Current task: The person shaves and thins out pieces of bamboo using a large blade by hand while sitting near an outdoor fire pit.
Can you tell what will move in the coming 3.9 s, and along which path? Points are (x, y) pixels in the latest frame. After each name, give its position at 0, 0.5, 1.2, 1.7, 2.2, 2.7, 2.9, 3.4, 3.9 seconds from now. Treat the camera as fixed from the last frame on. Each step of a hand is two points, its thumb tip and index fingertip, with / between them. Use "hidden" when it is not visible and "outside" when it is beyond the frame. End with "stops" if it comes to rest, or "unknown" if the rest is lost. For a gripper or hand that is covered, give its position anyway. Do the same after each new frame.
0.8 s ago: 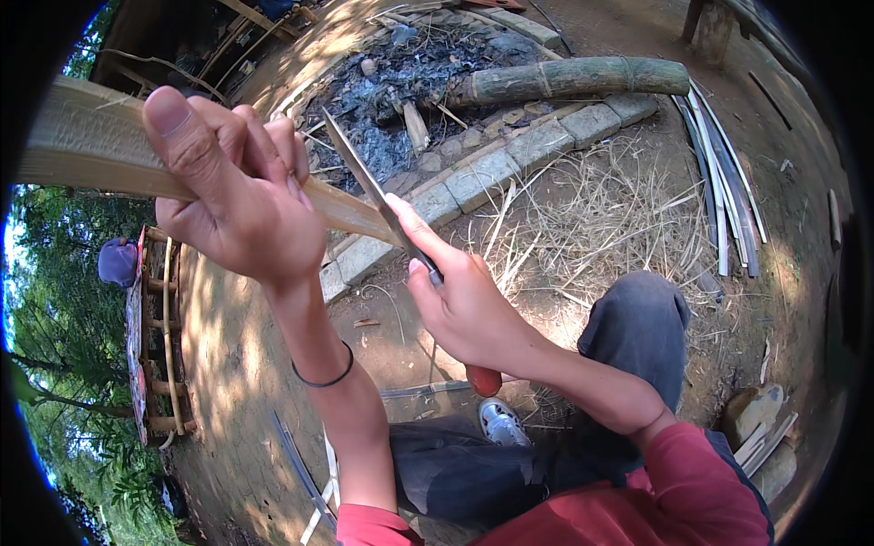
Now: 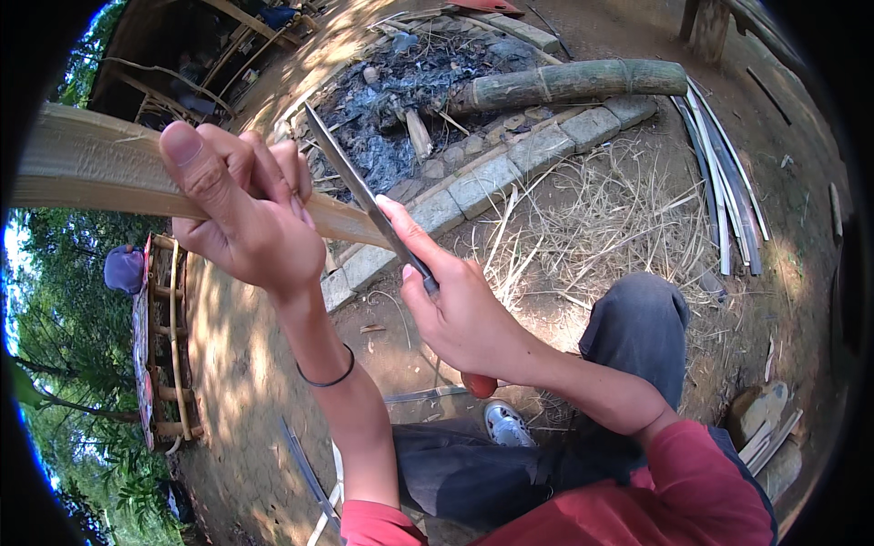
flat bamboo strip: (322, 214) (321, 213) (303, 206) (305, 211) (296, 214) (285, 223) (263, 231) (273, 226) (271, 233)
large knife with reddish wooden handle: (393, 239) (385, 236) (413, 237) (387, 241) (395, 251) (414, 262) (405, 260) (400, 261) (385, 259)
left hand: (171, 140)/(241, 189) (169, 139)/(238, 189) (163, 160)/(218, 188) (180, 160)/(209, 151) (164, 160)/(217, 198) (150, 156)/(215, 194) (130, 179)/(197, 215) (133, 176)/(200, 205) (129, 187)/(189, 225)
right hand: (414, 276)/(392, 206) (409, 275)/(382, 200) (424, 266)/(413, 193) (403, 282)/(388, 209) (413, 293)/(399, 231) (427, 290)/(412, 241) (419, 284)/(401, 233) (414, 285)/(397, 231) (406, 298)/(390, 241)

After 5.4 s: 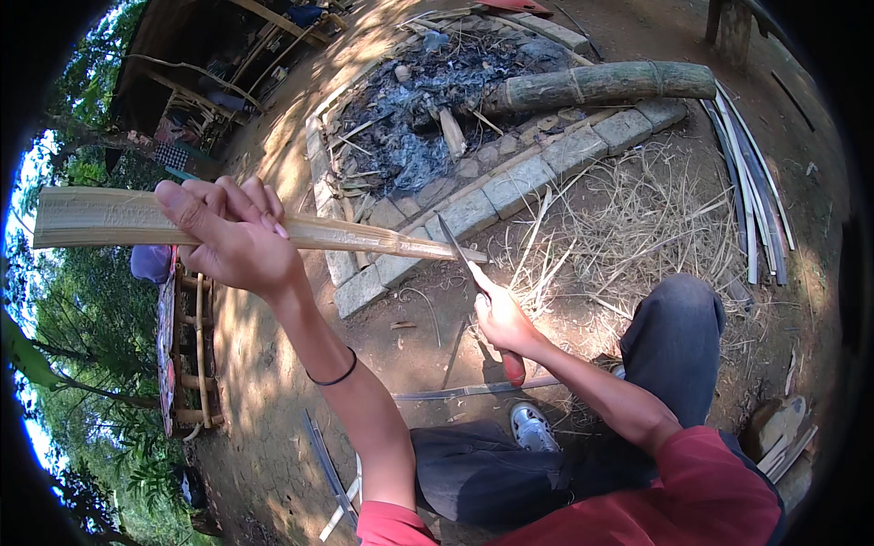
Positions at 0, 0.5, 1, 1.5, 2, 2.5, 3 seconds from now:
flat bamboo strip: (303, 232) (321, 225) (325, 227) (315, 227) (290, 229) (285, 232) (305, 230)
right hand: (482, 300)/(475, 262) (483, 298)/(478, 257) (477, 301)/(476, 259) (480, 290)/(477, 253) (481, 285)/(472, 247) (474, 287)/(468, 250) (465, 288)/(463, 247)

